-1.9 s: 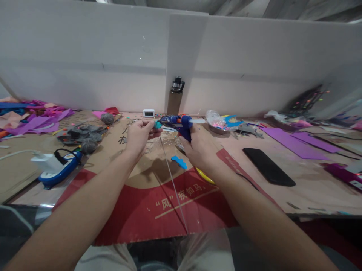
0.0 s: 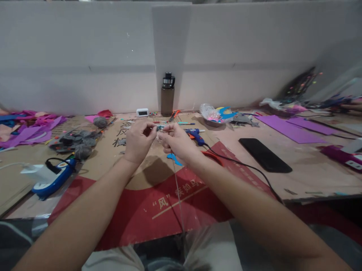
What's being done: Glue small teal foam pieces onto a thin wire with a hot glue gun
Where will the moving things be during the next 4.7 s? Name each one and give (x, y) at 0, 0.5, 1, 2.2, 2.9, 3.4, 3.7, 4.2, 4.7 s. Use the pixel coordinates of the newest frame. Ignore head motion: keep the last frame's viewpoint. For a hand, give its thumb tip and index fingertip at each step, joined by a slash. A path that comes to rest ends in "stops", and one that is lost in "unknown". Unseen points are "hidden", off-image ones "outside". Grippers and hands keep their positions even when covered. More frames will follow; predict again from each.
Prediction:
teal foam piece on thin wire: (159, 129) (162, 129) (163, 131) (165, 136) stops
left hand: (155, 129)/(157, 129) (161, 128)/(160, 130) (163, 129)/(160, 131) (163, 134)/(164, 135) (166, 130)/(166, 133) (166, 132)/(160, 129) (168, 133)/(165, 134) (165, 133)/(162, 134) (164, 135)/(163, 135)
right hand: (158, 132)/(164, 130) (164, 133)/(164, 135) (167, 134)/(167, 136) (168, 133)/(167, 134) (170, 133)/(170, 133) (168, 134)/(169, 134) stops

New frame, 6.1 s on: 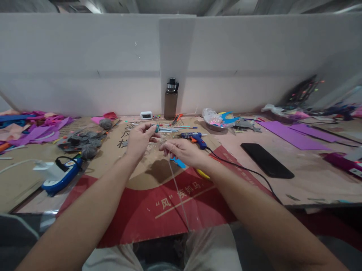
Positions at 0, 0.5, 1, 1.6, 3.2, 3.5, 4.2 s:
blue hot glue gun: (196, 138) (194, 138) (187, 114) (175, 125) (186, 119) (195, 132) (201, 139)
teal foam piece on thin wire: (157, 129) (158, 130) (151, 128) (151, 128) (152, 129) (157, 130) (165, 136)
left hand: (158, 125)/(157, 128) (157, 126)/(157, 128) (151, 125)/(152, 128) (150, 125)/(152, 129) (153, 126)/(153, 129) (157, 127)/(157, 130) (165, 134)/(164, 135)
right hand: (166, 142)/(164, 151) (194, 146)/(196, 144) (181, 130)/(183, 123) (175, 135)/(175, 127) (183, 129)/(183, 122) (197, 136)/(199, 134) (169, 137)/(172, 138)

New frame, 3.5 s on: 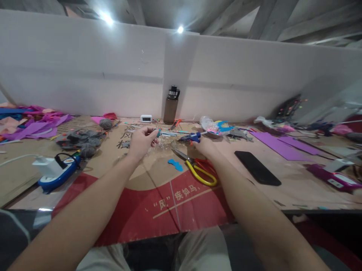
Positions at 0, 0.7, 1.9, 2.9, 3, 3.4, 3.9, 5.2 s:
blue hot glue gun: (193, 138) (201, 143) (201, 143) (201, 143) (201, 143) (201, 143) (194, 142) (179, 128)
teal foam piece on thin wire: (158, 133) (167, 139) (170, 144) (167, 142) (166, 142) (150, 128) (155, 127) (155, 130)
left hand: (159, 130)/(158, 133) (166, 137)/(165, 138) (170, 143)/(169, 145) (165, 142)/(166, 145) (164, 141)/(165, 143) (149, 124)/(147, 126) (153, 124)/(151, 125) (154, 125)/(154, 128)
right hand: (195, 141)/(198, 140) (170, 140)/(172, 142) (171, 141)/(172, 143) (170, 141)/(171, 140) (170, 141)/(171, 140) (157, 165)/(153, 170) (193, 145)/(194, 142) (177, 141)/(176, 132)

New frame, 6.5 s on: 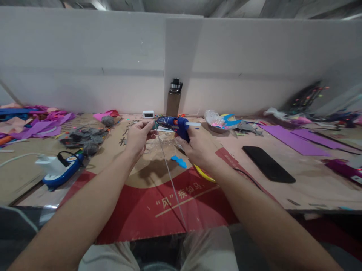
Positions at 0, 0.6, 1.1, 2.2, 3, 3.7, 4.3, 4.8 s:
blue hot glue gun: (179, 126) (179, 126) (190, 132) (206, 141) (206, 141) (206, 141) (206, 141) (195, 138)
teal foam piece on thin wire: (155, 126) (155, 126) (158, 127) (171, 134) (174, 139) (170, 137) (163, 129) (156, 124)
left hand: (155, 120)/(155, 125) (156, 120)/(155, 124) (158, 122)/(158, 125) (169, 131)/(169, 132) (176, 137)/(175, 138) (170, 136)/(168, 138) (161, 125)/(160, 127) (154, 120)/(153, 123)
right hand: (179, 137)/(177, 129) (180, 137)/(178, 131) (189, 138)/(190, 135) (173, 132)/(177, 136) (175, 134)/(176, 137) (173, 137)/(174, 135) (171, 140)/(168, 142) (195, 133)/(198, 137)

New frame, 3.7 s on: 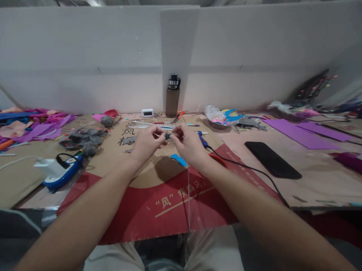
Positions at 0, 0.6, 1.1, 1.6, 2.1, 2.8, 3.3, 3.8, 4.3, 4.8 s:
blue hot glue gun: (202, 139) (202, 139) (193, 136) (187, 130) (176, 120) (173, 125) stops
teal foam piece on thin wire: (167, 135) (160, 127) (153, 122) stops
left hand: (167, 134)/(166, 136) (158, 123)/(157, 125) (150, 119)/(149, 121) stops
right hand: (171, 136)/(172, 133) (168, 139)/(166, 141) (194, 130)/(198, 134) unknown

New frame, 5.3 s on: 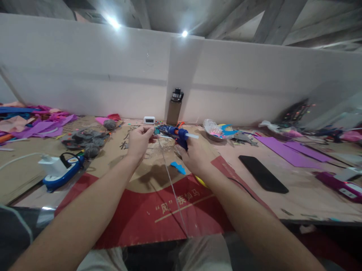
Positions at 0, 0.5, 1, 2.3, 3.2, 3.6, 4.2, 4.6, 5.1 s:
blue hot glue gun: (179, 135) (188, 128) (196, 143) (206, 148) stops
teal foam piece on thin wire: (157, 131) (155, 130) (162, 132) (173, 140) (172, 141) (173, 141) (174, 141) (175, 143) (172, 143)
left hand: (156, 127)/(155, 130) (153, 127)/(153, 130) (158, 131)/(161, 131) (175, 137)/(172, 138) (173, 137)/(170, 139) (175, 138)/(174, 139) stops
right hand: (178, 144)/(177, 136) (184, 138)/(183, 133) (198, 142)/(201, 142) (176, 138)/(178, 142) (175, 139)/(177, 144) (175, 138)/(179, 143) (176, 138)/(177, 141) (178, 139)/(180, 141) (175, 142)/(174, 141)

